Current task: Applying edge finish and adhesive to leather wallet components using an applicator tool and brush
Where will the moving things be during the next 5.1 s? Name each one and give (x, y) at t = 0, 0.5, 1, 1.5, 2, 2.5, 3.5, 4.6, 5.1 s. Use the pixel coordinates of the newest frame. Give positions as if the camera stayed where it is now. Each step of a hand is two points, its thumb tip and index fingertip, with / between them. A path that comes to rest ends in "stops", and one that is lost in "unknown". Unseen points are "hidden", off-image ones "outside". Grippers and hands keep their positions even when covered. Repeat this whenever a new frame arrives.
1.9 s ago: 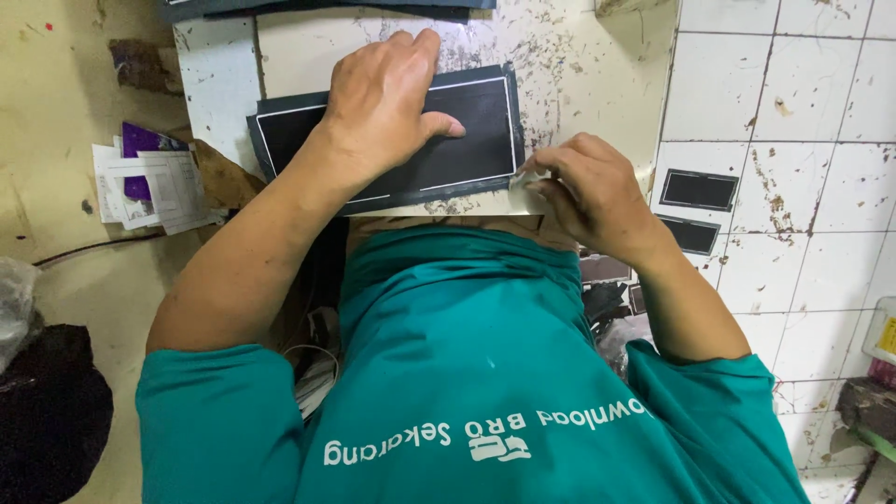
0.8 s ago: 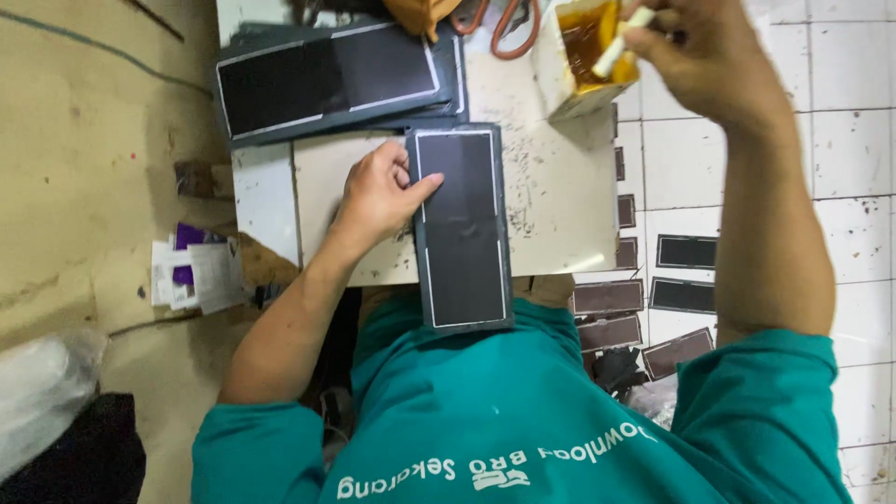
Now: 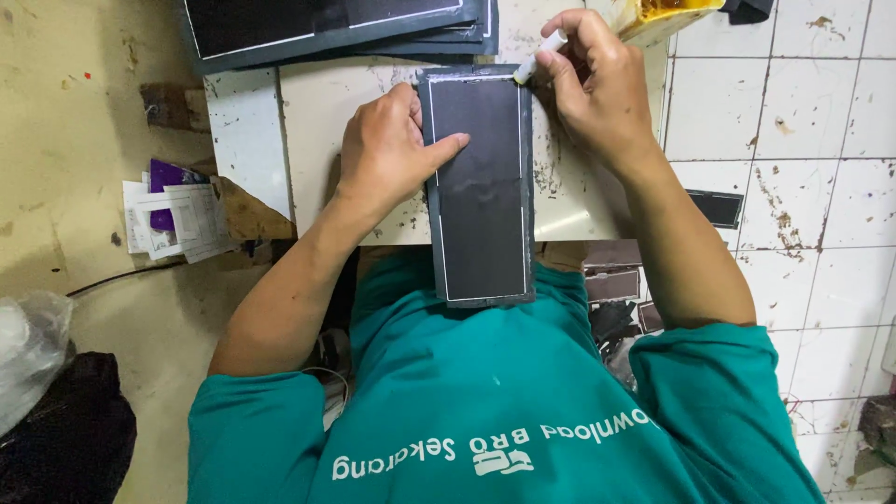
black leather wallet panel with white outline: (477, 185) (478, 185) (480, 185) (481, 184) (481, 185) (478, 182) (451, 98) (455, 106) (427, 114)
small white glue applicator stick: (539, 57) (536, 120) (534, 182) (535, 185) (549, 202) (585, 184) outside (519, 123) (525, 179)
left hand: (464, 140)/(414, 129) (465, 141)/(415, 128) (465, 139)/(415, 127) (466, 136)/(416, 128) (464, 135)/(415, 126) (459, 136)/(423, 126) (427, 50)/(403, 36) (427, 48)/(402, 43) unknown
right hand: (546, 52)/(548, 38) (538, 118)/(540, 106) (536, 181)/(533, 173) (533, 191)/(541, 180) (554, 198)/(553, 190) (596, 183)/(584, 165) outside (527, 118)/(523, 111) (526, 184)/(529, 171)

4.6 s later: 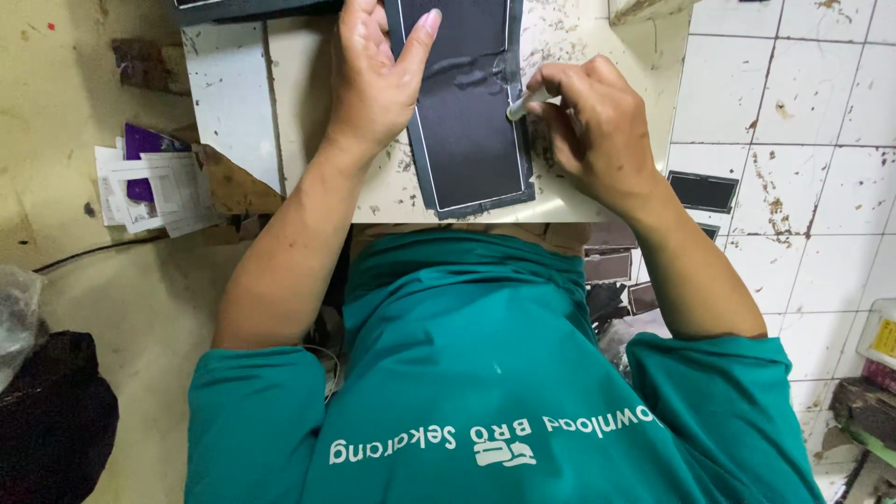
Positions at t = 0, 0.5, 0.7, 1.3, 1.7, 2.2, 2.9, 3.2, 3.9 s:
black leather wallet panel with white outline: (461, 81) (430, 88) (417, 91) (378, 100) (370, 157) (396, 158) (400, 156) (397, 152) (396, 150)
small white glue applicator stick: (529, 102) (533, 163) (535, 188) outside outside (656, 106) (536, 88) (537, 139) (536, 187)
right hand: (537, 97)/(534, 89) (534, 168)/(538, 155) (543, 187)/(538, 176) outside outside (660, 92)/(662, 58) (542, 85)/(542, 66) (550, 140)/(543, 127) (545, 186)/(540, 176)

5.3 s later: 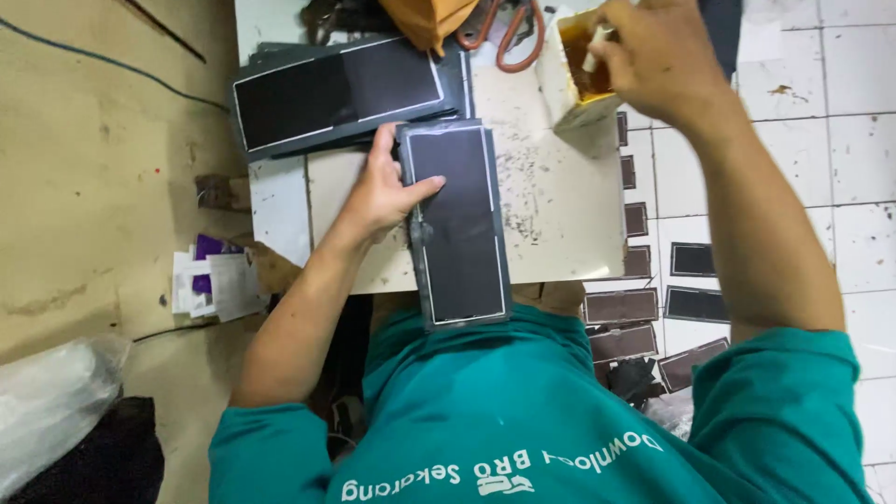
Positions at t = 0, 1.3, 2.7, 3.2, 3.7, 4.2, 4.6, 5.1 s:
small white glue applicator stick: (596, 48) (499, 126) (496, 150) (506, 214) (506, 237) (506, 232) (517, 226) (626, 116)
left hand: (442, 177)/(417, 133) (457, 183)/(409, 163) (457, 182)/(408, 161) (456, 178)/(416, 143) stops
right hand: (604, 51)/(599, 52) (501, 121)/(503, 111) (498, 144)/(499, 133) (512, 211)/(506, 205) (512, 234)/(504, 228) (511, 243)/(511, 223) (530, 226)/(520, 220) (635, 120)/(630, 110)

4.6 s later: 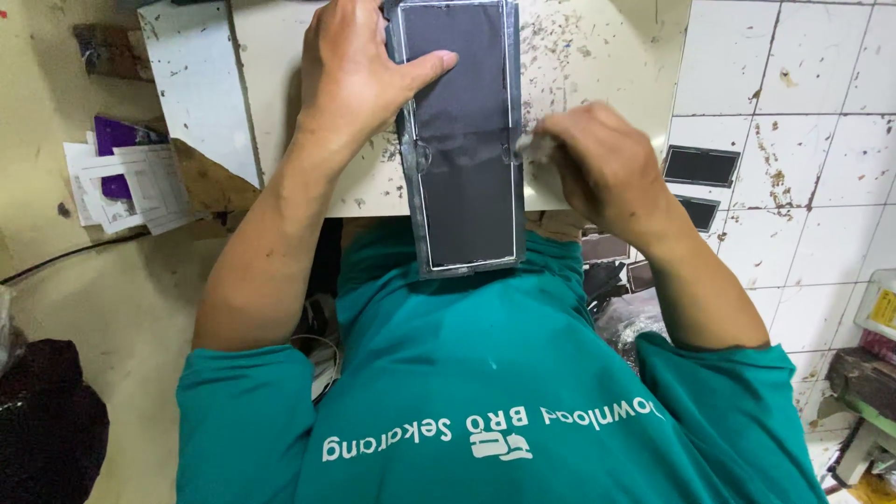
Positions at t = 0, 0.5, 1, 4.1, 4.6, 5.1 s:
black leather wallet panel with white outline: (461, 140) (460, 134) (442, 62) hidden (449, 61) (448, 56)
small white glue applicator stick: (532, 140) outside outside (534, 170) (585, 179) (597, 61)
left hand: (448, 58)/outside (445, 56)/outside outside unknown
right hand: (549, 141)/(537, 132) outside outside (539, 161)/(535, 156) (586, 189)/(584, 169) (610, 93)/(606, 83)

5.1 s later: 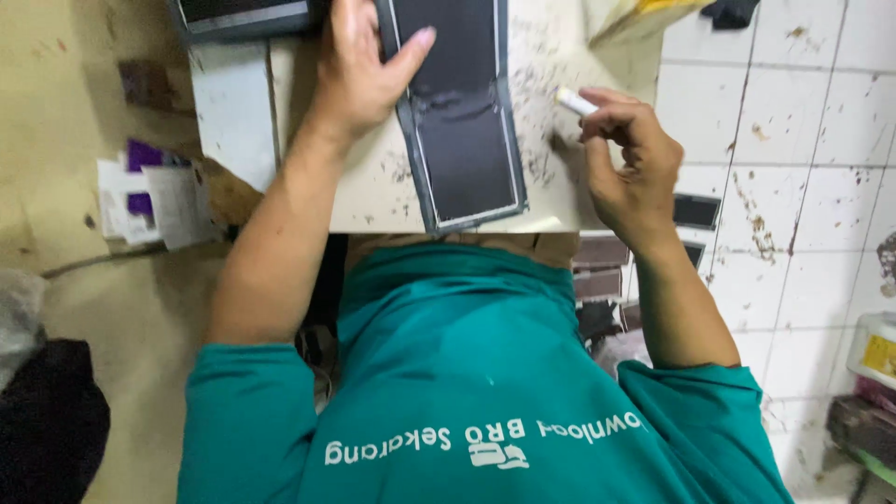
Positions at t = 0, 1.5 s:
black leather wallet panel with white outline: (452, 98) (865, 255)
small white glue applicator stick: (578, 104) (611, 60)
left hand: (427, 33)/outside (560, 166)/(554, 137)
right hand: (589, 129)/(585, 120) (884, 259)/outside

